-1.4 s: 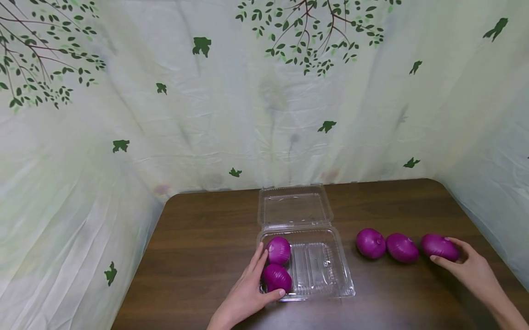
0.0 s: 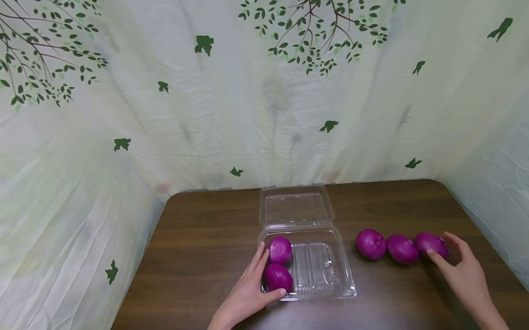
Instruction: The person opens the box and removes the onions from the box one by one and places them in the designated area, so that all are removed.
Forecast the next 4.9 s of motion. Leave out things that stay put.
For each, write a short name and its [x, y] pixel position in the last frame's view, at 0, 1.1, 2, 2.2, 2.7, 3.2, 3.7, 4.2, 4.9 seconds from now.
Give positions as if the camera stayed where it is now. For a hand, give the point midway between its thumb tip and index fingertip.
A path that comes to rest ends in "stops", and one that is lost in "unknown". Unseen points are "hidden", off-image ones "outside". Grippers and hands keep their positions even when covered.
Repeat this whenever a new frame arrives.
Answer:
purple onion: [280, 250] [280, 250] [280, 250] [280, 250] [280, 250] [280, 250] [283, 251] [286, 251] [299, 247]
right hand: [429, 240] [361, 244] [310, 254] [301, 253] [284, 251] [274, 248] [275, 249] [278, 249] [290, 245]

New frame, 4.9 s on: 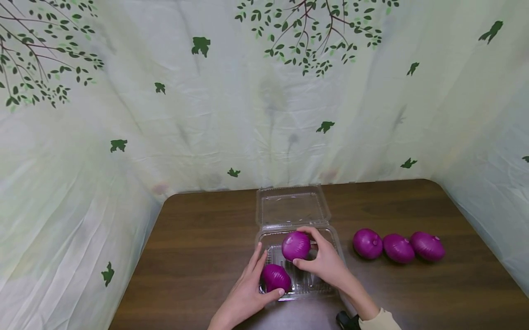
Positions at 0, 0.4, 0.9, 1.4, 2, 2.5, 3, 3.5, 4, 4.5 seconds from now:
purple onion: [296, 247] [311, 249] [338, 256] [359, 265] [375, 270] [379, 278] stops
right hand: [287, 245] [302, 249] [326, 257] [350, 264] [358, 267] [363, 275] [361, 274] [364, 272] [364, 268] [364, 268]

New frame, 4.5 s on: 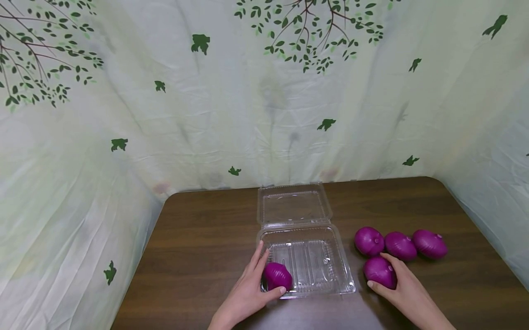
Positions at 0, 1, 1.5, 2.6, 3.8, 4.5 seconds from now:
purple onion: [278, 276] [278, 276] [278, 276] [277, 274] [286, 260] [294, 259]
right hand: [366, 266] [331, 270] [294, 278] [265, 270] [274, 255] [282, 259]

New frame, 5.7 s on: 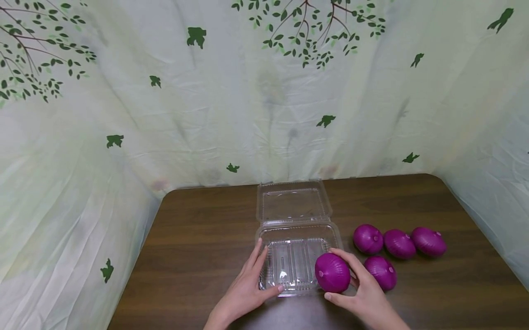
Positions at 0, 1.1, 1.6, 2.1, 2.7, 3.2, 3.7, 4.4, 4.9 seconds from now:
purple onion: [332, 272] [373, 276] [389, 276] [411, 277] [420, 276] [417, 277] [414, 274] stops
right hand: [319, 271] [358, 274] [379, 275] [401, 273] [411, 274] [408, 273] stops

